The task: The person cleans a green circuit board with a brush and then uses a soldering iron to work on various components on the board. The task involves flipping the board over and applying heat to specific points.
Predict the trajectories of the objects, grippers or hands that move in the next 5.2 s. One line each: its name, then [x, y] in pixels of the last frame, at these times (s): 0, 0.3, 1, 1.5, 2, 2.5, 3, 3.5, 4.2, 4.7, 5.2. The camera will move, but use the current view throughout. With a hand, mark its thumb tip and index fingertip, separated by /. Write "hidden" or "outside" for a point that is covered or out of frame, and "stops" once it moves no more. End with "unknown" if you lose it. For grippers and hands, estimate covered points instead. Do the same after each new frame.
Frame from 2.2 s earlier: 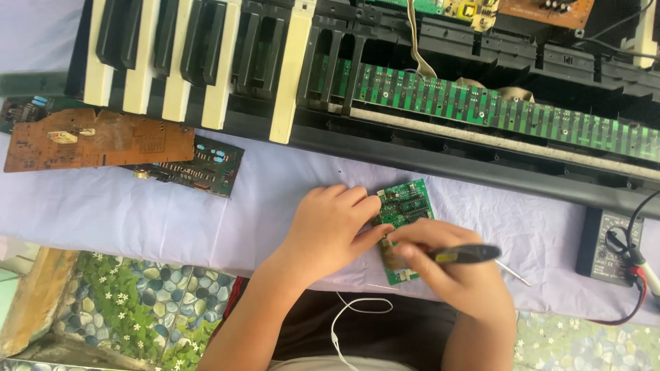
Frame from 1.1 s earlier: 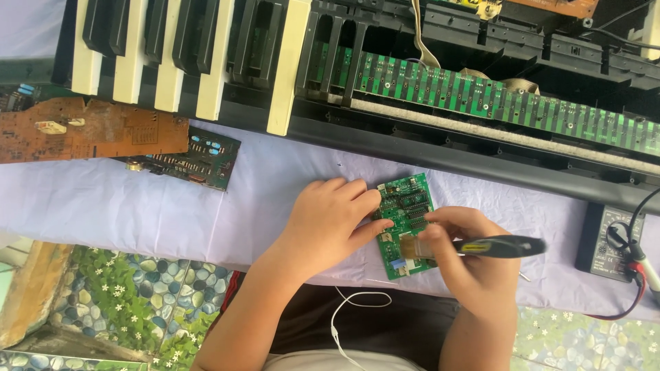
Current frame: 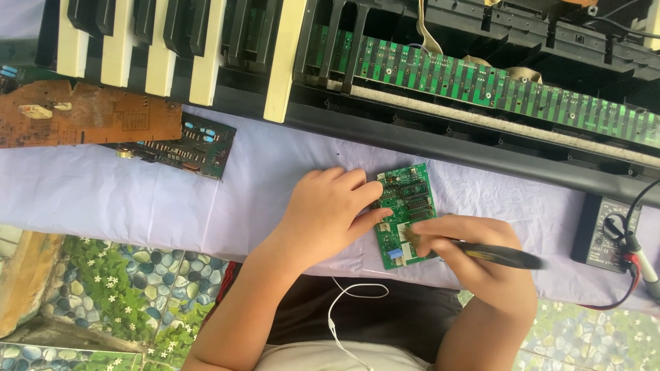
black-handled paintbrush: [469, 249] [483, 244] [462, 228] [452, 243] [437, 253] [453, 248] [452, 270] [434, 245] [452, 271] [424, 268] [430, 312]
left hand: [388, 209]/[369, 200] [386, 205]/[367, 200] [386, 204]/[368, 196] [381, 201]/[367, 199] [383, 205]/[366, 203] [382, 204]/[365, 203] [379, 197]/[364, 197] stops
right hand: [434, 241]/[417, 231] [452, 225]/[442, 205] [441, 212]/[429, 209] [425, 233]/[413, 229] [406, 246]/[405, 252] [417, 240]/[414, 245] [421, 260]/[411, 252] [412, 242]/[396, 225] [421, 262]/[416, 257] [396, 265]/[391, 259] [403, 310]/[392, 299]

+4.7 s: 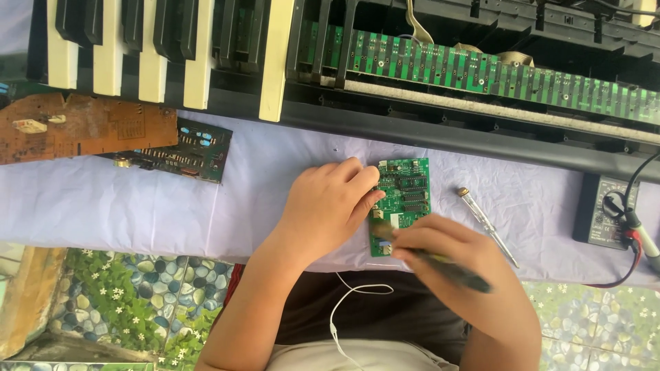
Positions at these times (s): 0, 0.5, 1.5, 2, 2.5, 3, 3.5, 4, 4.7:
black-handled paintbrush: [428, 257] [437, 299] [440, 225] [481, 199] [499, 191] [468, 182] [461, 211] [430, 242] [463, 265]
right hand: [400, 255]/[395, 249] [410, 299]/[398, 289] [413, 221]/[403, 220] [459, 174]/[445, 181] [473, 170]/[455, 173] [439, 164]/[428, 163] [438, 190]/[432, 190] [403, 240]/[395, 220] [443, 268]/[425, 247]

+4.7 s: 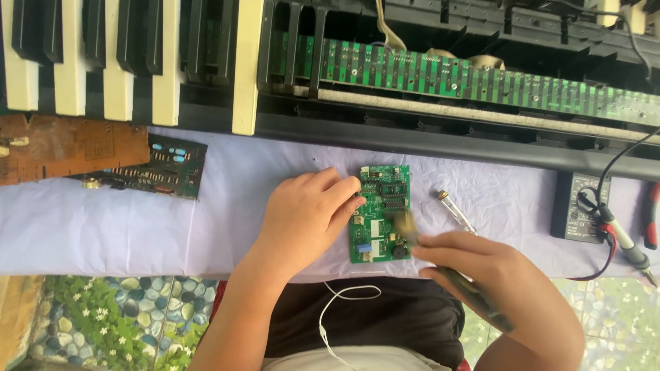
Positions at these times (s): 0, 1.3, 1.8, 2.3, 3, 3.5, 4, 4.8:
small green circuit board: [379, 213] [393, 203] [414, 209] [421, 226] [379, 236] [375, 236] [393, 218] [391, 221]
black-handled paintbrush: [447, 271] [398, 270] [480, 266] [513, 241] [502, 307] [450, 280] [405, 271] [416, 258]
left hand: [359, 197]/[350, 198] [347, 191]/[347, 186] [341, 190]/[352, 176] [335, 182]/[336, 142] [350, 194]/[343, 194] [349, 195]/[343, 195] [352, 197]/[337, 197] [350, 198]/[336, 200]
right hand: [428, 275]/[408, 255] [398, 253]/[395, 252] [435, 249]/[434, 245] [474, 208]/[465, 216] [511, 270]/[474, 265] [430, 276]/[404, 260] [390, 259]/[376, 253] [395, 261]/[382, 254]

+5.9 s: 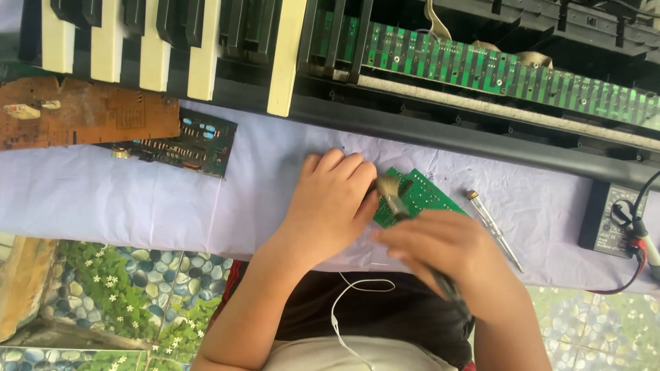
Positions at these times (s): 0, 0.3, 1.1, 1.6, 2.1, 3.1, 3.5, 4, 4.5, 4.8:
black-handled paintbrush: [423, 250] [420, 273] [462, 315] [490, 306] [512, 333] [488, 316] [474, 305] [460, 285] [448, 259] [436, 216]
right hand: [401, 254]/[373, 242] [386, 276]/[378, 267] [469, 329]/[433, 323] [483, 301]/[449, 303] [499, 309]/[478, 319] [475, 306]/[467, 328] [459, 328]/[436, 319] [434, 292]/[414, 277] [418, 244]/[403, 255] [417, 211]/[391, 210]

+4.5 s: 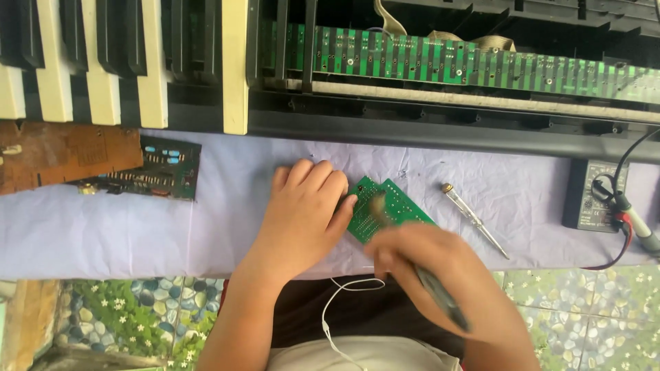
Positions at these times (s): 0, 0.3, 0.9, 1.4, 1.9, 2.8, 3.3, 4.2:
small green circuit board: [392, 224] [390, 226] [385, 225] [386, 224] [397, 225] [398, 221] [415, 210] [434, 203]
black-handled paintbrush: [417, 264] [401, 221] [404, 255] [403, 262] [414, 300] [455, 310] [635, 320] [614, 335]
left hand: [350, 197]/[337, 201] [341, 195]/[338, 202] [356, 237]/[361, 183] [363, 248]/[358, 186] [367, 238]/[377, 179] [372, 245]/[369, 178] [395, 232]/[378, 168] [417, 197]/[415, 200]
right hand: [385, 252]/[373, 264] [383, 218]/[356, 220] [378, 248]/[352, 255] [384, 255]/[366, 261] [393, 297]/[375, 299] [431, 314]/[417, 318] [638, 292]/[607, 282] [612, 302]/[566, 287]

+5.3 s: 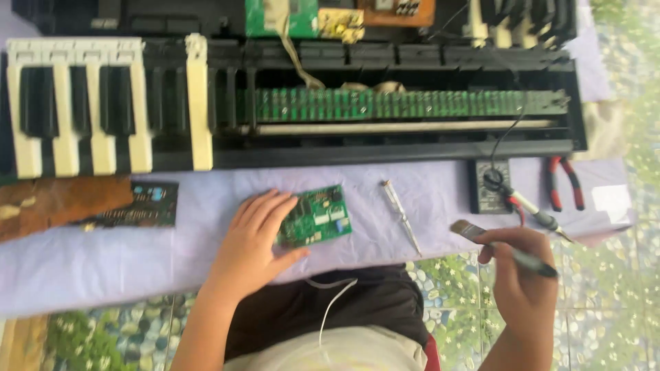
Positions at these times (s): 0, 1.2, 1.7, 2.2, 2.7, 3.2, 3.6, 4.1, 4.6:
black-handled paintbrush: [503, 248] [451, 208] [452, 198] stops
corded soldering iron: [532, 209] [532, 209] [532, 209] [532, 209] [532, 209] [526, 213] [523, 209] [430, 217] [380, 186]
left hand: [307, 251]/[294, 199] [302, 245]/[298, 208] [301, 245]/[297, 207] [303, 244]/[301, 211] [303, 243]/[302, 210] [303, 246]/[300, 213] [302, 247]/[301, 213] [304, 245]/[301, 212] [301, 243]/[298, 208]
right hand: [502, 240]/[488, 239] [440, 242]/[451, 225] [451, 222]/[453, 209] [469, 197]/[495, 171] [469, 211]/[488, 188] [538, 218]/[531, 199] [527, 222]/[535, 218] [416, 229]/[430, 230] [384, 183]/[378, 187]

